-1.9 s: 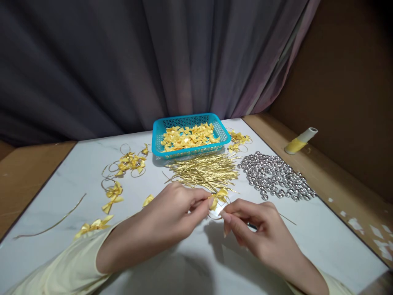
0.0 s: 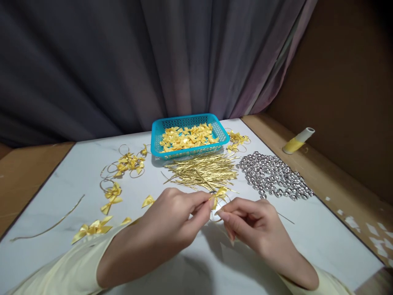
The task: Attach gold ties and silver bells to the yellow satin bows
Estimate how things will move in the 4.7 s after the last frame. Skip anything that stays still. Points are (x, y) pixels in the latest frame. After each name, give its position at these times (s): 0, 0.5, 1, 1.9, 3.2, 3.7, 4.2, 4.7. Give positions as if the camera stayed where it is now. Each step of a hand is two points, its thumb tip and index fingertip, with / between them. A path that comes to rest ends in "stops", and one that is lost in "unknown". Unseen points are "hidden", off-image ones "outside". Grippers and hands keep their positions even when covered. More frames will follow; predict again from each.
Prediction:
yellow satin bow with gold tie and silver bell: (219, 196) (225, 192) (221, 192) (232, 196) (229, 195) (227, 196) (226, 198) (224, 200)
left hand: (204, 207)/(205, 220) (216, 200)/(218, 211) unknown
right hand: (223, 215)/(222, 231) (227, 210)/(225, 222) (223, 209)/(220, 221) (244, 210)/(228, 219) (245, 208)/(230, 219) (246, 209)/(227, 215) (246, 208)/(229, 220) (243, 212)/(230, 225)

